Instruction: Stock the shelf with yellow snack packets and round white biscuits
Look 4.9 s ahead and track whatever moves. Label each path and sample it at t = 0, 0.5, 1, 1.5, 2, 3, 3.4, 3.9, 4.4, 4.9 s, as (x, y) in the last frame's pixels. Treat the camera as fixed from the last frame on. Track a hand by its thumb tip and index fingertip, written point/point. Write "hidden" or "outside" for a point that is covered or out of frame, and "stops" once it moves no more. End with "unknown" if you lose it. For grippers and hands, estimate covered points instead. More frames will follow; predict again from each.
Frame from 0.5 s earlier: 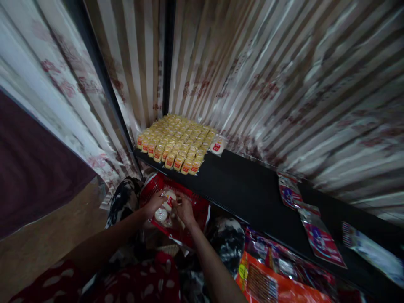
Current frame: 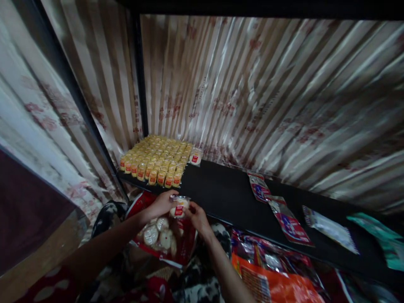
round white biscuit in clear wrapper with red label: (179, 208) (200, 181) (197, 168) (196, 161) stops
left hand: (178, 202)/(180, 195) (194, 192)/(196, 182) (197, 181)/(196, 170) (198, 172)/(198, 165) (198, 170)/(197, 165) (198, 170)/(199, 165) (191, 196)/(197, 185) (155, 220)/(156, 220) (146, 215)/(148, 215) (143, 219)/(147, 217)
right hand: (183, 207)/(182, 207) (201, 183)/(201, 185) (200, 170)/(200, 172) (198, 163)/(199, 163) (198, 164)/(201, 161) (200, 163)/(203, 161) (198, 182)/(197, 177) (160, 223)/(157, 219) (146, 224)/(145, 220) (150, 222)/(150, 220)

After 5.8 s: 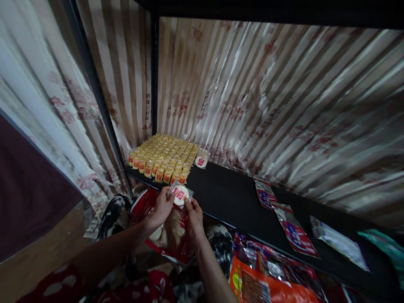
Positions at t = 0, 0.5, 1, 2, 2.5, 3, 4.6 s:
round white biscuit in clear wrapper with red label: (180, 195) (200, 184) (206, 182) (201, 163) stops
left hand: (173, 196)/(173, 191) (192, 185)/(191, 179) (205, 190)/(201, 183) (203, 176)/(202, 168) (202, 175)/(203, 167) (203, 180)/(207, 173) unknown
right hand: (186, 200)/(186, 198) (205, 196)/(207, 194) (212, 187)/(215, 185) (204, 167)/(208, 162) (205, 166)/(207, 162) (208, 171)/(209, 169) (163, 220)/(161, 226)

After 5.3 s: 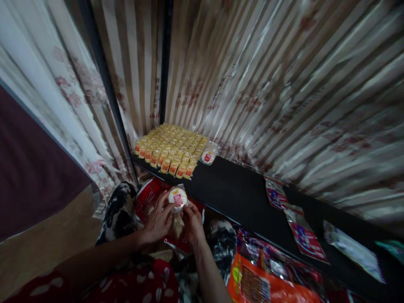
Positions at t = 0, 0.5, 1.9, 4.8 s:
round white biscuit in clear wrapper with red label: (177, 199) (203, 191) (208, 158) (207, 159)
left hand: (169, 215)/(177, 207) (193, 197)/(199, 192) (208, 167)/(208, 164) unknown
right hand: (184, 206)/(186, 203) (210, 198)/(207, 196) (211, 164)/(214, 162) unknown

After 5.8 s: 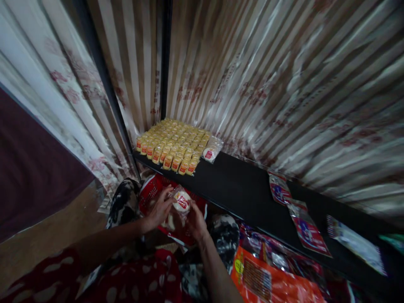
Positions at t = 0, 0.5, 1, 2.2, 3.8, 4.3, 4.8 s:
round white biscuit in clear wrapper with red label: (181, 202) (196, 196) (213, 172) (211, 154) stops
left hand: (168, 204)/(177, 204) (188, 191)/(195, 191) (206, 185)/(209, 173) (213, 168)/(212, 159) unknown
right hand: (189, 202)/(184, 200) (203, 198)/(202, 192) (214, 175)/(216, 174) (214, 158)/(217, 157) unknown

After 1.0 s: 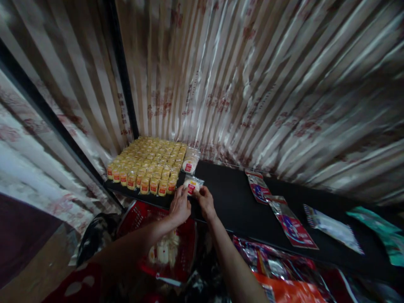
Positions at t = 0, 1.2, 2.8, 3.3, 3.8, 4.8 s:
round white biscuit in clear wrapper with red label: (193, 186) (190, 166) stops
round white biscuit in clear wrapper with red label: hidden hidden hidden (168, 232) (165, 238) (188, 202)
left hand: (187, 203)/(189, 188) (194, 180)/(191, 171) unknown
right hand: (193, 190)/(196, 188) (192, 170)/(195, 168) unknown

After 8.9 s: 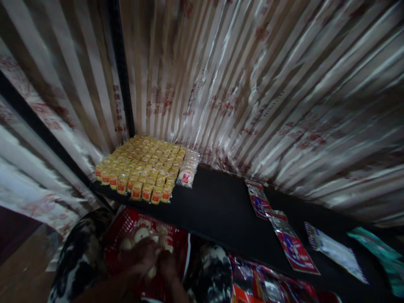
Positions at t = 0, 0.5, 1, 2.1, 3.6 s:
round white biscuit in clear wrapper with red label: hidden (146, 252) (162, 240) (181, 230) (185, 181)

